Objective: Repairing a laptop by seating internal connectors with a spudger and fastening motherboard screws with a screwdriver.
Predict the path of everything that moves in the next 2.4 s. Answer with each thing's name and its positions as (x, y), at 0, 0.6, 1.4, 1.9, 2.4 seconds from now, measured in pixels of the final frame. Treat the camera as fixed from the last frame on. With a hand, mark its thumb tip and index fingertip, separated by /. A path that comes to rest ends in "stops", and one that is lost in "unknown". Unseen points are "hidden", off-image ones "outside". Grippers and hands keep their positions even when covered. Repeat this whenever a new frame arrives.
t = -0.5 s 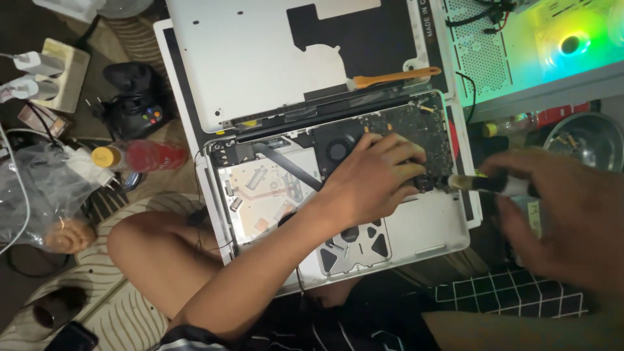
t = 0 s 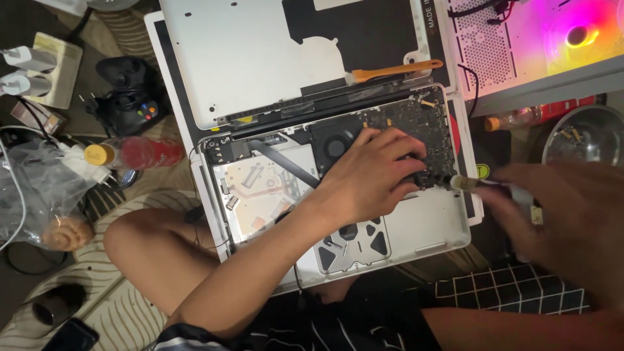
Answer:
screwdriver with black and silver handle: (490, 187) (493, 190) (496, 192) (499, 188) (511, 186)
left hand: (411, 188)/(418, 172) (412, 185)/(419, 171) (413, 187)/(421, 174) (413, 187)/(422, 173) (423, 194)/(426, 174)
right hand: (486, 202)/(504, 176) (485, 210)/(505, 170) (506, 205)/(503, 171) (497, 197)/(515, 172) (524, 199)/(533, 165)

